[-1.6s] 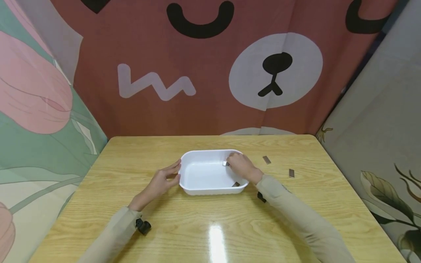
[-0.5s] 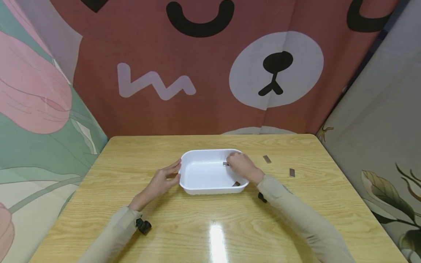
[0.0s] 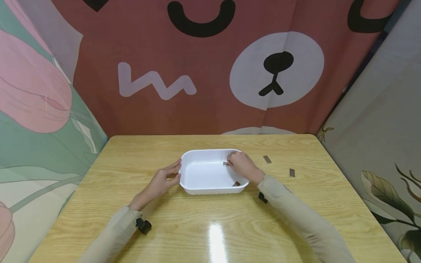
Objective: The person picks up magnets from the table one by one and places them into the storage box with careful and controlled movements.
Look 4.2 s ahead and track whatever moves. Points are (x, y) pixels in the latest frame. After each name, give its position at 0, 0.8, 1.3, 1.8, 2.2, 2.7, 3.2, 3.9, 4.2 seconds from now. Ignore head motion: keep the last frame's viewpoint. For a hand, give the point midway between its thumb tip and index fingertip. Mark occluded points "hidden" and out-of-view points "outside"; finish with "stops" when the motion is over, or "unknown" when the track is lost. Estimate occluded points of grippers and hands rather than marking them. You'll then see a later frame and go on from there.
right hand: (231, 163) (229, 163) (230, 163) (231, 162) (233, 160) (235, 158) (237, 157) stops

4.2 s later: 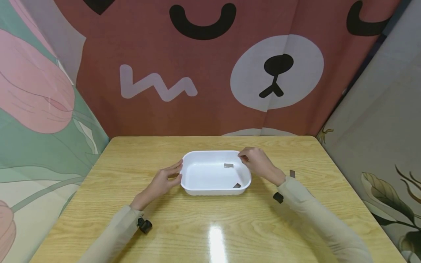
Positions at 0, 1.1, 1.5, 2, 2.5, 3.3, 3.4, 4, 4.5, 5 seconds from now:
right hand: (241, 158) (244, 157) (246, 157) (248, 157) (252, 158) (256, 159) (256, 159) (260, 160) (266, 159) (271, 160)

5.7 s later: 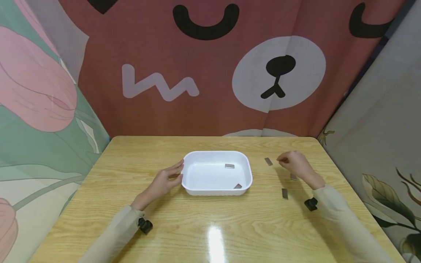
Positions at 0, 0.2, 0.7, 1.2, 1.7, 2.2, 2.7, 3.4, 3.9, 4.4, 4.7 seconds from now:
right hand: (281, 162) (283, 164) (287, 168) (291, 171) (291, 173) (295, 174) (294, 176) stops

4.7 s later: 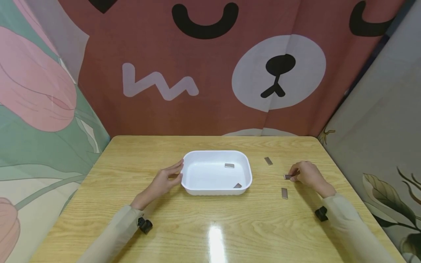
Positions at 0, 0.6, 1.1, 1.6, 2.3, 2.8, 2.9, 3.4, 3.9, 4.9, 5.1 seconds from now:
small flat rectangular metal magnet: (289, 177) (286, 177) (284, 176) (282, 174) (281, 169) (278, 166) (277, 166) (273, 164) (266, 162) (256, 161) (254, 161)
right hand: (292, 178) (290, 177) (289, 176) (288, 174) (285, 170) (283, 167) (283, 167) (277, 164) (271, 162) (261, 162) (259, 162)

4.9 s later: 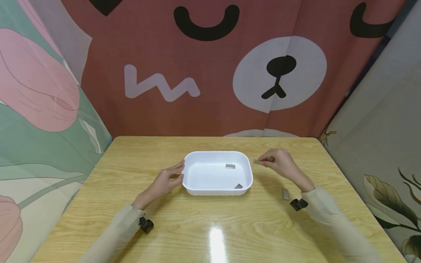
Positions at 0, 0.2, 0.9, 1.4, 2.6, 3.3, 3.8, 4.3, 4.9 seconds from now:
small flat rectangular metal magnet: (257, 161) (255, 161) (248, 162) (242, 164) (228, 171) (221, 175) (216, 177) (211, 179) (207, 182)
right hand: (262, 162) (260, 162) (252, 162) (247, 165) (232, 172) (225, 176) (219, 177) (214, 179) (210, 182)

